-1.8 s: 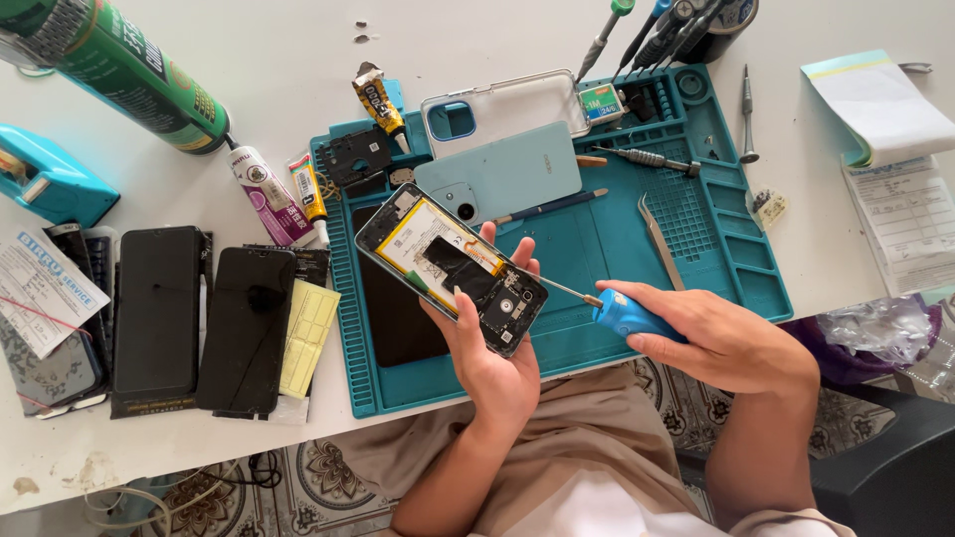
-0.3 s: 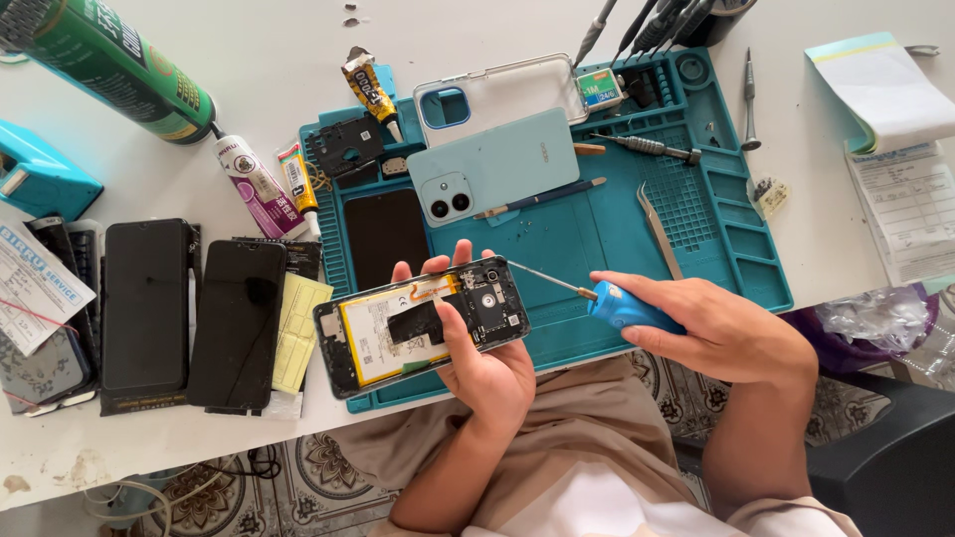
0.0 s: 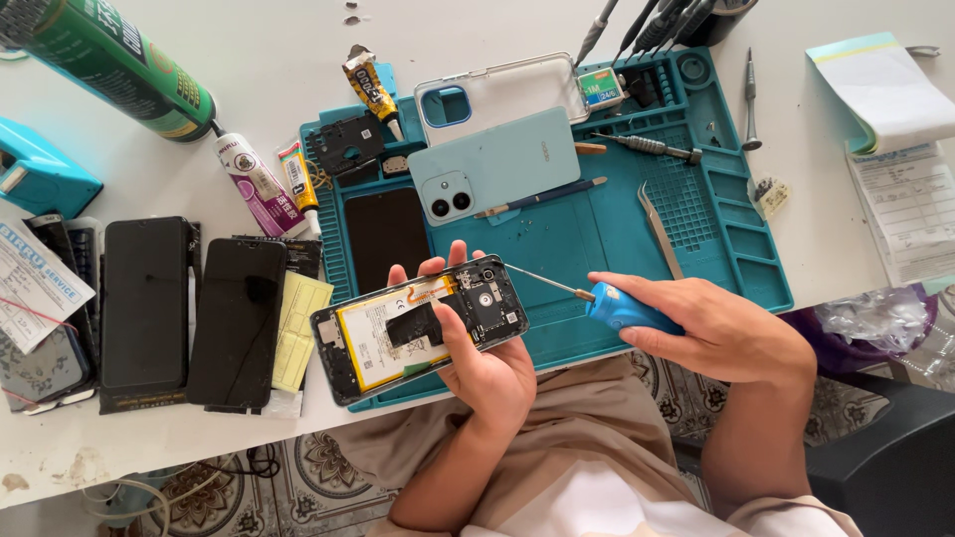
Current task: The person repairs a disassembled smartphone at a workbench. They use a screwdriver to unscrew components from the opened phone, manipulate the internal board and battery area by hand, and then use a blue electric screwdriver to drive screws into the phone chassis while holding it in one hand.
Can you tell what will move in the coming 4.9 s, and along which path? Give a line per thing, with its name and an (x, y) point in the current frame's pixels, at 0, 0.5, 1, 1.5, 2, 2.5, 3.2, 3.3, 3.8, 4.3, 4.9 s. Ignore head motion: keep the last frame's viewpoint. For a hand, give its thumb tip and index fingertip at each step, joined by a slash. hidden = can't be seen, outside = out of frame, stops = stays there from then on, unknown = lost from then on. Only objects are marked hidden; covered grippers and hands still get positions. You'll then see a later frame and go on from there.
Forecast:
opened smartphone with exposed battery: (419, 328) (421, 331) (427, 328) (425, 339) (434, 360) (430, 374) (404, 377) (402, 374) (394, 366) stops
blue electric screwdriver: (625, 310) (622, 311) (624, 307) (622, 310) (620, 316) (617, 321) (615, 326) (614, 326) (609, 340) stops
left hand: (438, 306)/(399, 267) (449, 308)/(396, 269) (462, 305)/(401, 263) (469, 311)/(397, 273) (442, 382)/(406, 312) (446, 405)/(399, 340) (421, 418)/(357, 342) (421, 418)/(360, 337) (407, 418)/(352, 333) (403, 422)/(346, 338) (385, 431)/(354, 318)
right hand: (623, 339)/(592, 273) (619, 338)/(586, 271) (623, 334)/(595, 271) (618, 337)/(592, 271) (618, 343)/(588, 274) (618, 350)/(580, 276) (614, 359)/(573, 283) (616, 359)/(573, 283) (614, 375)/(569, 300) stops

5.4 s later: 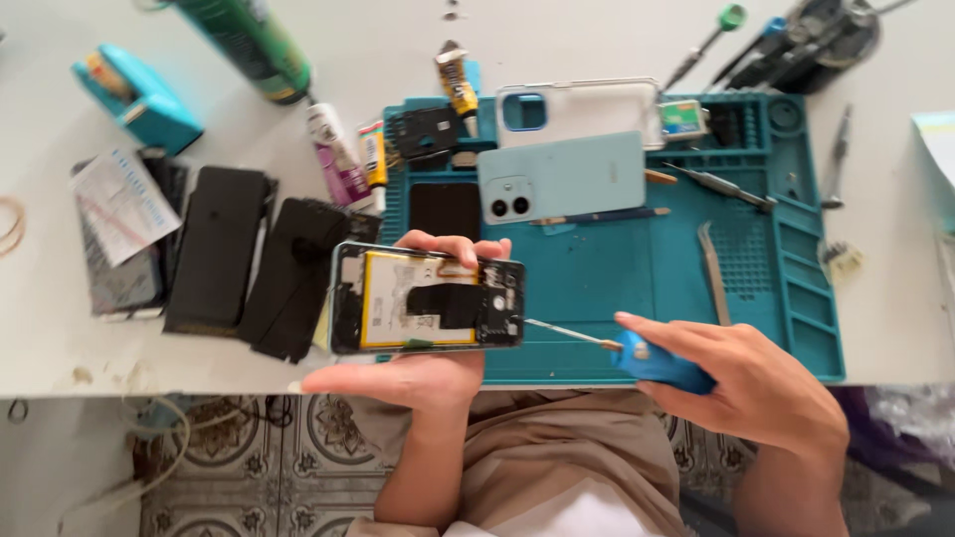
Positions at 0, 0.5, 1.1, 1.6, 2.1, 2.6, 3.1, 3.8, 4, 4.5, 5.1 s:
opened smartphone with exposed battery: (428, 298) (462, 310) (441, 320) stops
blue electric screwdriver: (654, 362) (611, 368) (602, 376) (602, 376) (600, 377) (599, 374) stops
left hand: (294, 385)/(426, 243) (359, 328)/(466, 256) (326, 352)/(415, 278) (326, 352)/(411, 280) stops
right hand: (648, 391)/(618, 311) (614, 403)/(569, 332) (605, 411)/(558, 348) (601, 410)/(557, 345) (602, 411)/(558, 348) (598, 408)/(559, 346) (597, 412)/(557, 349) stops

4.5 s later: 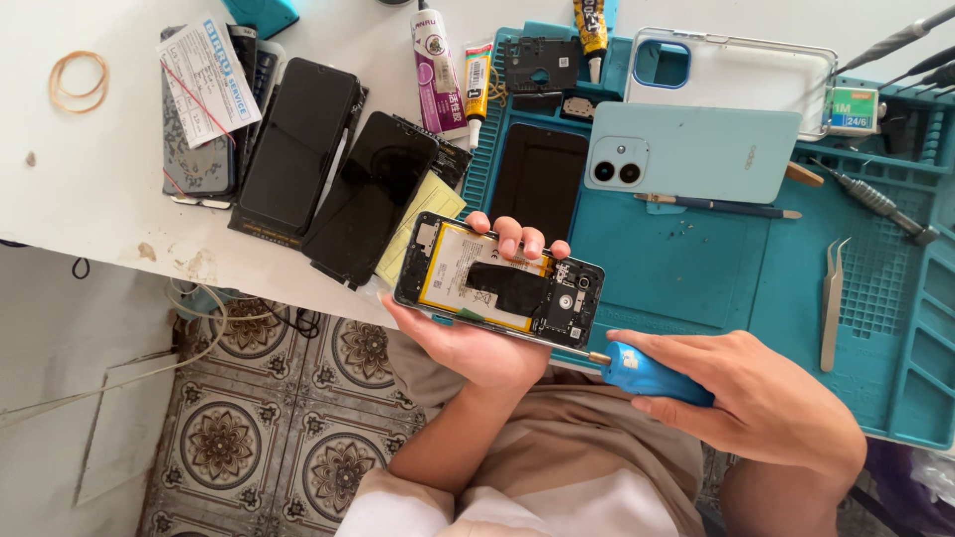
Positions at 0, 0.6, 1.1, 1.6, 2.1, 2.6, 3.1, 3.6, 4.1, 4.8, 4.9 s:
blue electric screwdriver: (645, 373) (643, 373) (644, 372) (643, 377) (643, 381) (642, 381) (641, 383) (641, 381) (638, 384) (649, 375) (665, 360)
right hand: (636, 411)/(609, 333) (634, 406)/(607, 332) (636, 406)/(608, 332) (633, 410)/(608, 337) (634, 413)/(611, 341) (635, 413)/(611, 340) (634, 417)/(613, 341) (631, 413)/(609, 338) (629, 421)/(608, 340) (643, 409)/(617, 327) (660, 390)/(634, 317)

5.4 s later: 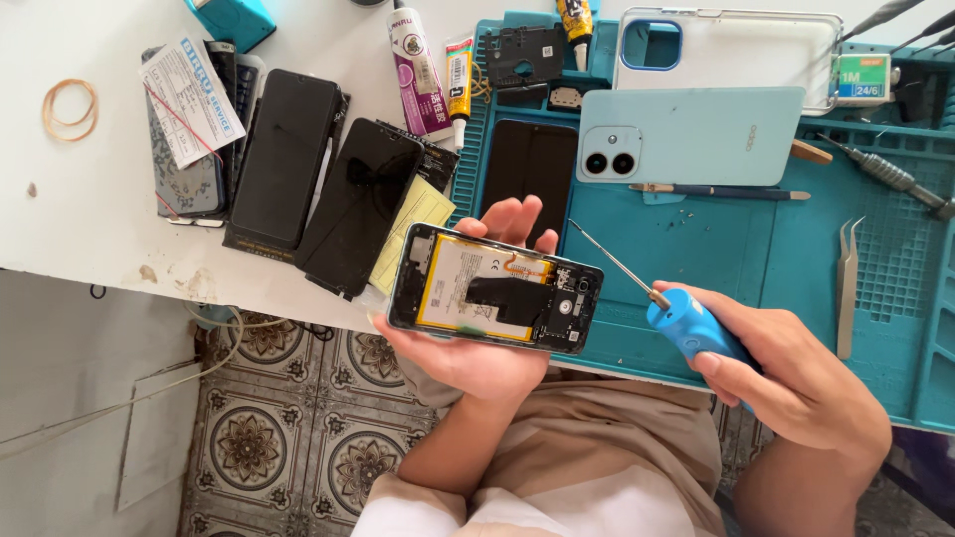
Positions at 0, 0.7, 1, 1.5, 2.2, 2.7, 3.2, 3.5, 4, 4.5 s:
opened smartphone with exposed battery: (495, 288) (501, 288) (504, 288) (504, 288) (508, 289) (517, 294) (555, 295) (559, 299) stops
blue electric screwdriver: (691, 330) (701, 346) (702, 346) (701, 347) (698, 348) (718, 349) (686, 316) (656, 324) (653, 320) (664, 321)
left hand: (371, 316)/(472, 225) (374, 297)/(481, 222) (375, 297)/(487, 220) (377, 294)/(491, 221) (376, 291)/(500, 223) (446, 291)/(504, 222) (589, 298)/(571, 231) (596, 297)/(584, 247) (606, 299)/(579, 247) (599, 301)/(574, 245)
right hand: (697, 360)/(660, 294) (699, 381)/(683, 289) (699, 380)/(681, 287) (697, 383)/(679, 290) (689, 380)/(678, 293) (706, 387)/(696, 305) (639, 317)/(689, 277) (608, 330)/(660, 281) (621, 313)/(668, 276) (615, 326)/(665, 282)

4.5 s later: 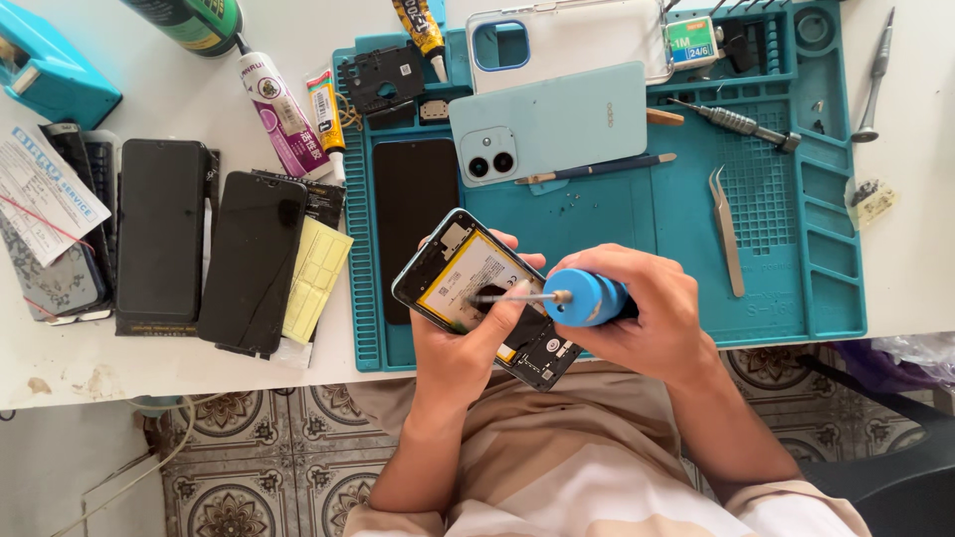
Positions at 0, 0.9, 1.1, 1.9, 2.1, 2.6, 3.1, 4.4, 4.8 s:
opened smartphone with exposed battery: (491, 298) (504, 311) (506, 316) (487, 313) (486, 308) (484, 294) stops
blue electric screwdriver: (585, 297) (624, 282) (636, 284) (611, 246) (606, 258) (673, 308) (663, 318) stops
left hand: (524, 292)/(487, 244) (535, 306)/(517, 252) (535, 315)/(520, 253) (511, 313)/(496, 259) (512, 300)/(492, 259) (510, 283)/(478, 248) (504, 275)/(475, 240) stops
right hand: (544, 311)/(575, 261) (577, 292)/(616, 252) (581, 289)/(626, 251) (597, 255)/(622, 205) (596, 282)/(609, 221) (676, 343)/(651, 260) (673, 351)/(635, 278) (664, 351)/(633, 274) (661, 351)/(631, 274)

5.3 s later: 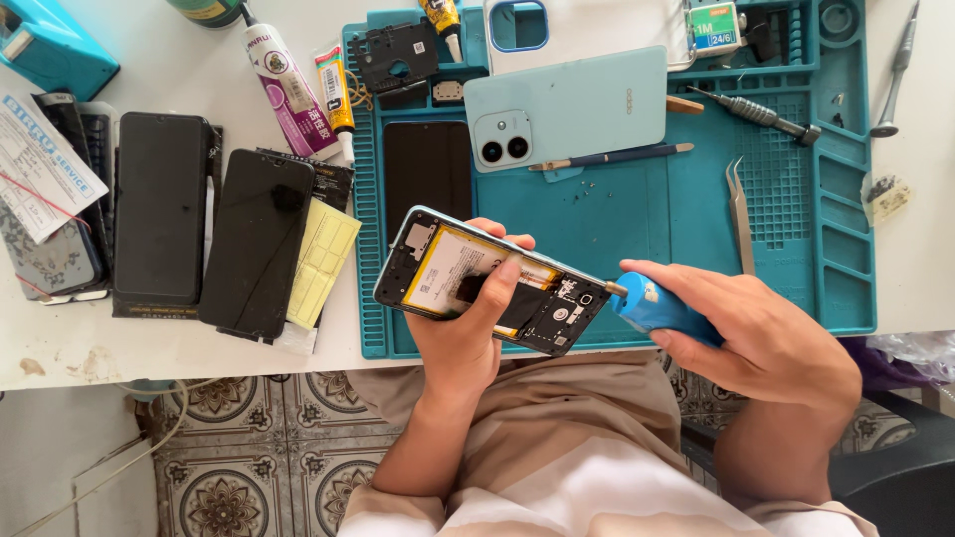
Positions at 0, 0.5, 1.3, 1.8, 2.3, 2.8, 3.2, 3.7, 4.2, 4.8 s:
opened smartphone with exposed battery: (491, 280) (492, 279) (493, 279) (511, 318) (519, 305) (525, 292) stops
blue electric screwdriver: (658, 307) (653, 309) (652, 313) (690, 282) (681, 271) (673, 270) (672, 271) (666, 269) (662, 272) (658, 270)
left hand: (511, 266)/(485, 235) (513, 263)/(486, 234) (515, 266)/(493, 234) (414, 259)/(489, 204) (400, 254)/(487, 183) (410, 260)/(465, 185) (415, 263)/(468, 187) (426, 267)/(465, 191) (417, 267)/(452, 191) (418, 269)/(454, 191)
right hand: (657, 341)/(628, 262) (651, 341)/(631, 258) (655, 349)/(634, 264) (691, 311)/(650, 237) (680, 303)/(643, 230) (674, 298)/(638, 231) (670, 300)/(637, 231) (663, 296)/(631, 229) (660, 299)/(628, 229) (651, 300)/(626, 228)

